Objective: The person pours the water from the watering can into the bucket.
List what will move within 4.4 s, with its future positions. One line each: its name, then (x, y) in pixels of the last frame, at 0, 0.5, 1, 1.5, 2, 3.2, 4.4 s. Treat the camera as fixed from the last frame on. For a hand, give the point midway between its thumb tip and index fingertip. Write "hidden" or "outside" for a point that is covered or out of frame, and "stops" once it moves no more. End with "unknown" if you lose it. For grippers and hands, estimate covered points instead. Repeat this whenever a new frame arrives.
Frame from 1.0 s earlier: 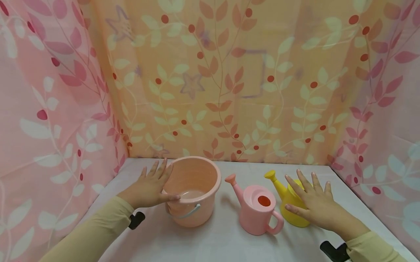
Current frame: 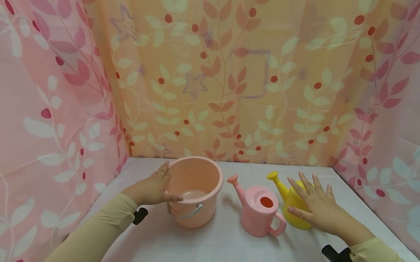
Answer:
right hand: (288, 193) (288, 193) (281, 198) (275, 204) (276, 204) (273, 224) (270, 220)

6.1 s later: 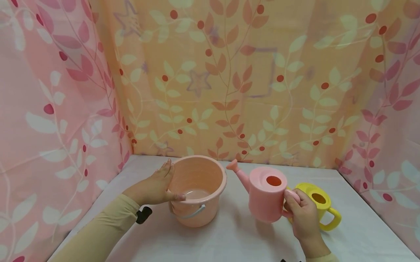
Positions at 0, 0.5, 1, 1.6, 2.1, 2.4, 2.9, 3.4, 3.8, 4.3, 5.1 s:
pink watering can: (267, 195) (265, 186) (265, 178) (261, 171) (257, 169) (255, 167) (253, 166) (252, 170) stops
right hand: (286, 196) (285, 186) (284, 175) (283, 166) (278, 161) (274, 158) (268, 155) (263, 157) stops

